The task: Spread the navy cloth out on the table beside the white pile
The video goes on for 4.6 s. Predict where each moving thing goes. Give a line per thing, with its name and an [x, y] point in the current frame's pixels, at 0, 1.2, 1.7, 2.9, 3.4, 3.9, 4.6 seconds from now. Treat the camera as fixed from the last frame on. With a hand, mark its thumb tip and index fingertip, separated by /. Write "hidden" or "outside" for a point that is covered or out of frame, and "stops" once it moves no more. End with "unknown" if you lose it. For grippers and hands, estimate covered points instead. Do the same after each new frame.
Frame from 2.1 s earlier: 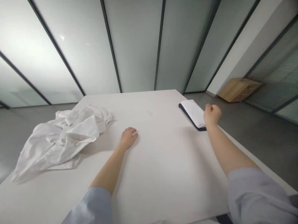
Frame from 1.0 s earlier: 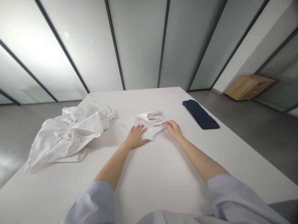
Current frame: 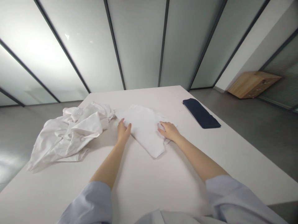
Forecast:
white cloth: [145, 128] [147, 128] [153, 125] [91, 102] [81, 119] [76, 125] [76, 125]
navy cloth: [201, 113] [201, 113] [201, 113] [201, 113] [201, 113] [201, 113] [166, 118]
left hand: [130, 123]/[126, 118] [131, 129]/[134, 127] [133, 125]/[128, 121] [77, 111]/[68, 99] [82, 128]/[65, 116] [141, 131]/[140, 126] [145, 134]/[142, 125]
right hand: [159, 130]/[158, 124] [160, 124]/[157, 125] [169, 122]/[172, 118] [174, 121]/[173, 124] [171, 121]/[171, 125] [188, 116]/[186, 116] [166, 127]/[167, 123]

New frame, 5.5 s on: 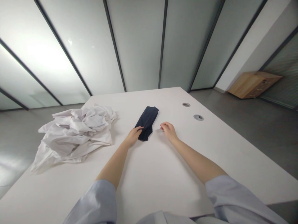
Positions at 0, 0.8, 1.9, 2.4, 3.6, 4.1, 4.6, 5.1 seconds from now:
navy cloth: [147, 122] [144, 126] [149, 124] [148, 125] [144, 125] [147, 128] [145, 127] [146, 132]
left hand: [141, 130]/[144, 128] [149, 139]/[148, 131] [118, 121]/[115, 117] [131, 128]/[133, 122] [143, 134]/[149, 127] [136, 128]/[137, 130] [118, 126]/[119, 127] [146, 134]/[142, 127]
right hand: [161, 125]/[160, 127] [161, 127]/[160, 124] [162, 127]/[165, 121] [164, 126]/[167, 121] [151, 140]/[147, 141] [158, 127]/[157, 125] [164, 126]/[167, 121] [156, 131]/[161, 124]

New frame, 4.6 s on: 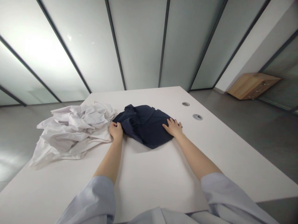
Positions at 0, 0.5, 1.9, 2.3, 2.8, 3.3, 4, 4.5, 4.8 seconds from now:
navy cloth: [144, 125] [146, 130] [148, 131] [142, 122] [80, 103] [75, 121] stops
left hand: [118, 124]/[118, 125] [145, 133]/[141, 125] [147, 136]/[149, 128] [133, 125]/[137, 117] [75, 110]/[74, 100] [123, 121]/[124, 116] [140, 129]/[139, 124] [143, 130]/[137, 123] [142, 131]/[137, 123]
right hand: [163, 124]/[166, 120] [155, 129]/[160, 123] [153, 129]/[151, 132] [173, 119]/[171, 120] [169, 120]/[168, 122] [167, 120]/[166, 123] [153, 128]/[154, 121] [150, 130]/[153, 122] unknown

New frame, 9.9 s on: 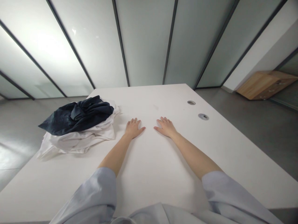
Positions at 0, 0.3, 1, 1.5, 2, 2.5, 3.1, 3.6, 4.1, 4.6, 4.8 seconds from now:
navy cloth: [79, 116] [79, 116] [76, 116] [76, 113] [143, 121] [145, 121] [151, 119] [148, 122] [156, 124] [157, 119] [158, 119]
left hand: [144, 128]/[140, 121] [144, 127]/[140, 122] [109, 110]/[105, 103] [90, 105]/[89, 101] [154, 128]/[158, 125] [153, 127]/[147, 122] [144, 121]/[145, 121] [152, 123]/[148, 124] [149, 130]/[155, 130] [151, 121]/[148, 124] [156, 128]/[151, 124]
right hand: [154, 127]/[157, 121] [157, 126]/[158, 121] [158, 126]/[157, 122] [158, 126]/[158, 121] [175, 116]/[174, 113] [157, 124]/[155, 121] [171, 119]/[174, 115] [155, 129]/[157, 133] [161, 122]/[158, 123] [163, 121]/[165, 117] [168, 118]/[168, 115]

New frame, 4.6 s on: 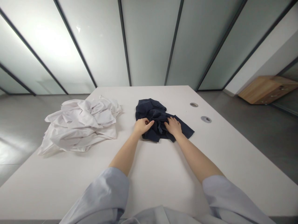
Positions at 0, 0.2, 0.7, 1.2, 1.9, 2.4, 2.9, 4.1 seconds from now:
navy cloth: [159, 120] [160, 120] [155, 116] [157, 116] [156, 117] [154, 113] [153, 112] [150, 117]
left hand: [153, 121]/[149, 125] [158, 129]/[153, 124] [136, 116]/[134, 113] [141, 120]/[141, 119] [141, 121]/[139, 117] [147, 119]/[138, 113] [140, 117]/[139, 118] [155, 137]/[153, 126]
right hand: [165, 122]/[166, 118] [170, 119]/[170, 117] [159, 126]/[155, 125] [169, 122]/[171, 118] [164, 125]/[165, 121] [157, 120]/[163, 114] [161, 118]/[162, 115] [161, 128]/[161, 134]

